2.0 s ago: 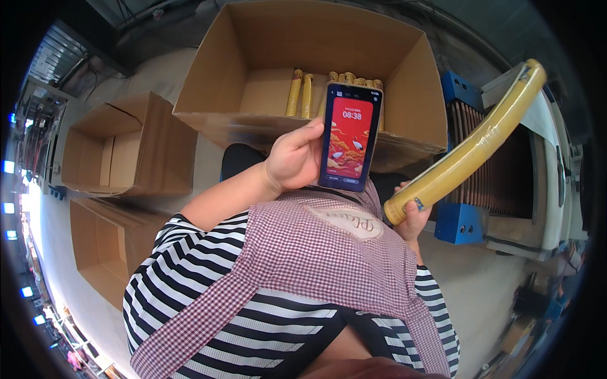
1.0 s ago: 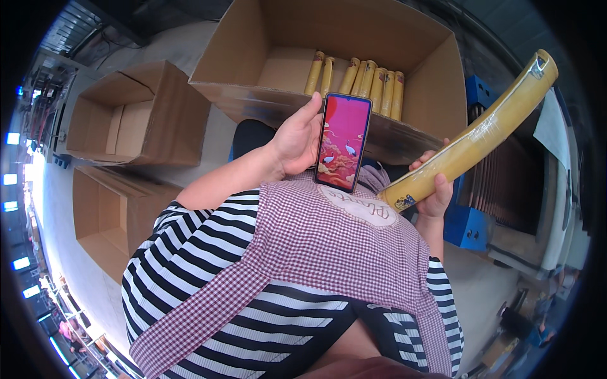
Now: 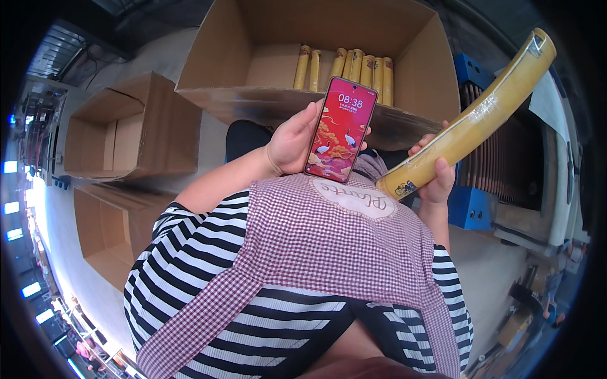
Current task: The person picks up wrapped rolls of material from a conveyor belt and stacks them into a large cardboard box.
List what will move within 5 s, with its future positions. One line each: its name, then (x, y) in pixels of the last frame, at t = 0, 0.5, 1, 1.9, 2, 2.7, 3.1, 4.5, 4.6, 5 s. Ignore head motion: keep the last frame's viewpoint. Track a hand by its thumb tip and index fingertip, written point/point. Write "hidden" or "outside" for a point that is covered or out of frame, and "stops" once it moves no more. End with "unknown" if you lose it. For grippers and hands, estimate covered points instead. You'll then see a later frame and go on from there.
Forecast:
smartphone with red screen: (340, 131) (339, 131) (326, 116) hidden hidden hidden hidden hidden hidden hidden
yellow wrapped roll: (479, 123) (477, 119) (479, 126) (479, 119) (475, 115) (384, 59) (346, 34) hidden hidden hidden
yellow wrapped roll: hidden (525, 181) (525, 181) (525, 181) (525, 181) (485, 160) (484, 165) (382, 57) stops
left hand: (316, 99)/(356, 105) (317, 124)/(351, 109) (296, 92)/(345, 105) (354, 141)/(355, 139) (370, 130)/(371, 129) (293, 137)/(314, 123) (305, 70)/(312, 75) (354, 107)/(365, 69) (346, 117)/(360, 77) (223, 116)/(232, 98)
right hand: (441, 160)/(441, 123) (442, 158)/(441, 122) (446, 163)/(445, 125) (459, 131)/(449, 115) (458, 127)/(447, 112) (465, 145)/(489, 172) (480, 172)/(485, 162) (377, 66)/(378, 54) (374, 72)/(380, 56) (494, 80)/(471, 50)

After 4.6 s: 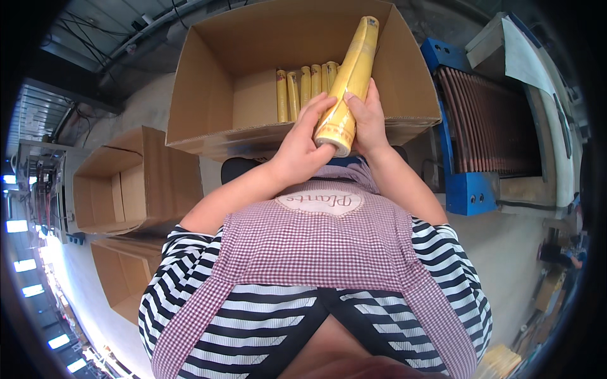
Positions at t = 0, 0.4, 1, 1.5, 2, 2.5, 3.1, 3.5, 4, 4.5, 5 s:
yellow wrapped roll: (351, 83) (334, 90) (342, 104) (322, 90) (296, 94) stops
left hand: (332, 144)/(336, 105) (225, 170)/(229, 153) (260, 175)/(263, 149) (280, 169)/(280, 149) (280, 165)/(283, 153) (316, 171)/(315, 155) (298, 182)/(291, 167) (300, 180)/(296, 167) (298, 182)/(294, 169) (295, 181)/(292, 169) (292, 180)/(290, 167)
right hand: (348, 95)/(352, 77) (462, 70)/(435, 44) (395, 53)/(378, 48) (311, 76)/(308, 88) (329, 110)/(335, 101) (369, 132)/(370, 108) (355, 125)/(366, 107) (354, 126)/(365, 109) (351, 125)/(358, 110) (351, 126)/(357, 113) (356, 123)/(359, 113)

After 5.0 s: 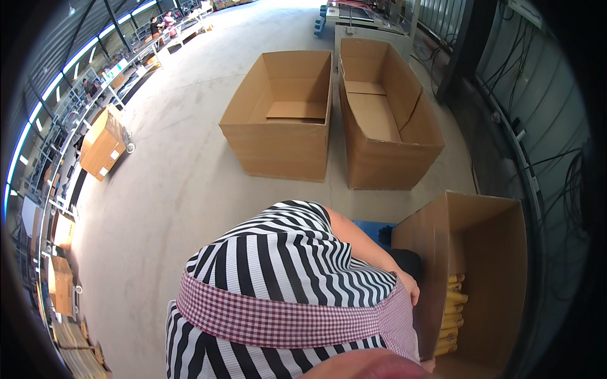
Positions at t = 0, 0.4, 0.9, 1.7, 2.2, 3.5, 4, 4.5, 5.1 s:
left hand: (407, 311)/(411, 305) (407, 312)/(411, 305) (527, 322)/(519, 362) unknown
right hand: (424, 352)/(431, 354) (425, 353)/(430, 353) (423, 357)/(425, 357) (413, 353)/(428, 353) (410, 355)/(426, 356) outside outside outside outside

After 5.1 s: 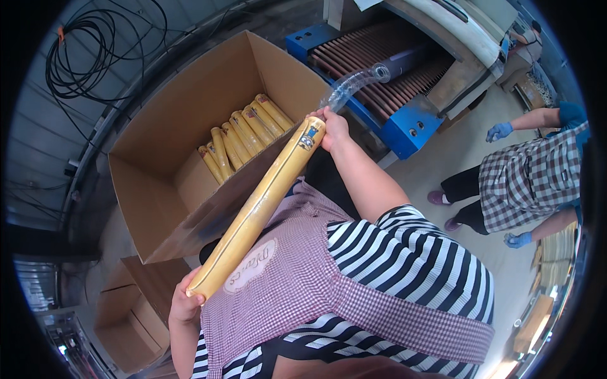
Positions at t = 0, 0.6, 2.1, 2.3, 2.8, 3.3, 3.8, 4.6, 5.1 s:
yellow wrapped roll: (259, 208) (190, 232) (162, 150) (175, 132) (187, 138) stops
left hand: (203, 297)/(204, 265) (166, 343)/(164, 312) (150, 218)/(163, 198) (159, 250)/(171, 236) (172, 243)/(175, 226) (159, 194)/(158, 191) (157, 198)/(154, 195) stops
right hand: (327, 108)/(317, 111) (275, 122)/(271, 125) (167, 146)/(174, 153) (174, 131)/(180, 138) (227, 118)/(230, 105) (275, 203)/(274, 185) (275, 197)/(275, 182) (278, 198)/(279, 184) (273, 193)/(274, 181)

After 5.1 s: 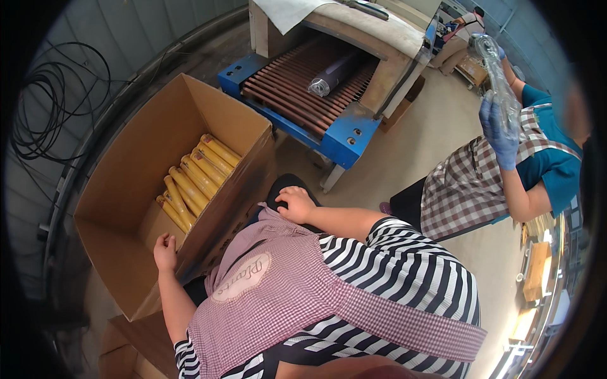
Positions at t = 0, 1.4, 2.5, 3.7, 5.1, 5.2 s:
purple-gray wrapped roll: (335, 74) (209, 133) (219, 231) (113, 256) outside outside
left hand: (173, 237)/(169, 234) (161, 241)/(168, 222) (142, 316)/(160, 293) (175, 336)/(144, 320) (156, 374)/(164, 377) (153, 375)/(160, 377)
right hand: (281, 209)/(279, 200) (259, 128)/(263, 115) (272, 155)/(238, 129) (176, 295)/(163, 273) (252, 228)/(253, 226) (256, 236)/(256, 235)

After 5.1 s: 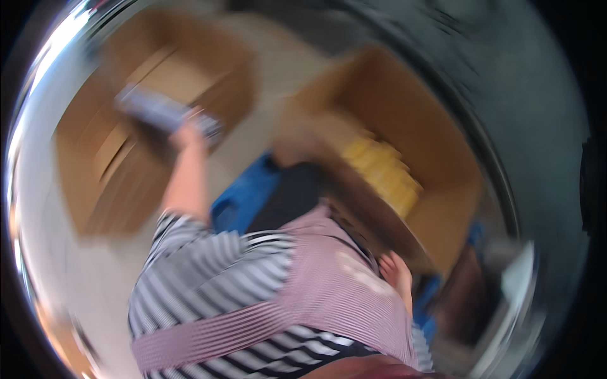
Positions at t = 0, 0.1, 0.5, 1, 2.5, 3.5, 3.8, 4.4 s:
purple-gray wrapped roll: (166, 114) (159, 119) (255, 71) (400, 242) (376, 305) (363, 268) stops
purple-gray wrapped roll: hidden hidden (483, 337) (483, 337) (478, 291) (452, 283) (433, 282) (427, 299)
left hand: (194, 110)/(186, 118) (195, 107)/(187, 113) (277, 130)/(270, 118) (344, 253)/(374, 225) (366, 284)/(392, 284) (376, 209)/(376, 209) (376, 204)/(372, 210) (385, 272)/(407, 264)
right hand: (395, 257)/(389, 254) (386, 260)/(381, 257) (386, 266)/(386, 260) (431, 314)/(434, 310) (440, 276)/(451, 260) (476, 303)/(479, 305) (453, 301)/(450, 299) (434, 300)/(431, 306)

